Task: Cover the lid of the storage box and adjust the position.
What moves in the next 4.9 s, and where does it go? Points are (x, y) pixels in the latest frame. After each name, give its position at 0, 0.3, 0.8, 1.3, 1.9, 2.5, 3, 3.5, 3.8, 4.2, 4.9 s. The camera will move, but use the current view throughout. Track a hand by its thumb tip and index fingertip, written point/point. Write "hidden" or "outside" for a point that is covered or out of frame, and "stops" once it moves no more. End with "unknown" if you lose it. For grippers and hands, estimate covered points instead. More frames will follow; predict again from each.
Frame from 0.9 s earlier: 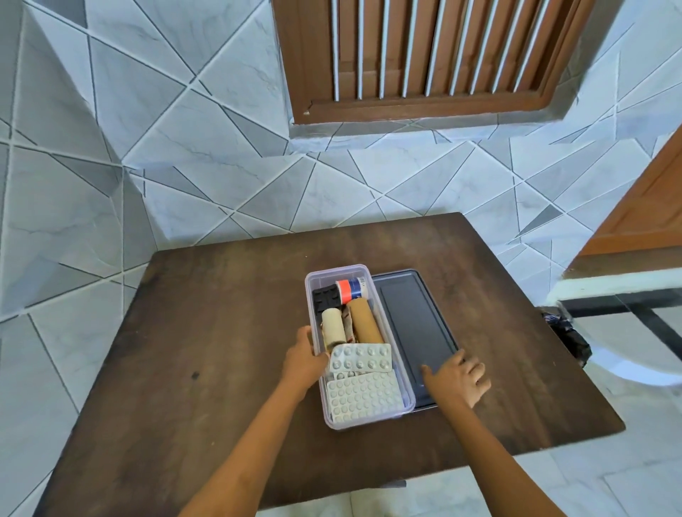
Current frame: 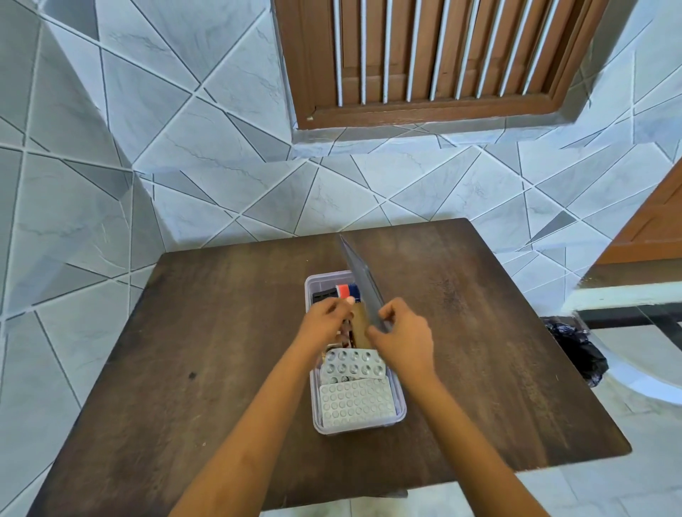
dark gray rectangular lid: (363, 286) (353, 327) (347, 347) (350, 344) (345, 342) (345, 345) (345, 346) (348, 348) (349, 350) (350, 351) (346, 341)
clear plastic storage box: (353, 354) (353, 354) (346, 352) (348, 350) (343, 349) (347, 346) (348, 343) stops
left hand: (351, 298)/(356, 307) (326, 319)/(326, 314) (311, 344)/(303, 328) (313, 350)/(315, 343) (314, 367)/(308, 373) (307, 321)/(308, 321) (307, 316)/(311, 320) (304, 293)/(306, 292) (306, 270)/(308, 274) (312, 268)/(313, 280) (318, 345)/(317, 344)
right hand: (369, 324)/(380, 319) (331, 361)/(333, 345) (384, 348)/(385, 341) (383, 350)/(377, 349) (392, 358)/(388, 361) (378, 317)/(371, 326) (374, 315)/(373, 314) (369, 288)/(368, 288) (364, 265)/(363, 269) (362, 263)/(365, 274) (370, 337)/(370, 332)

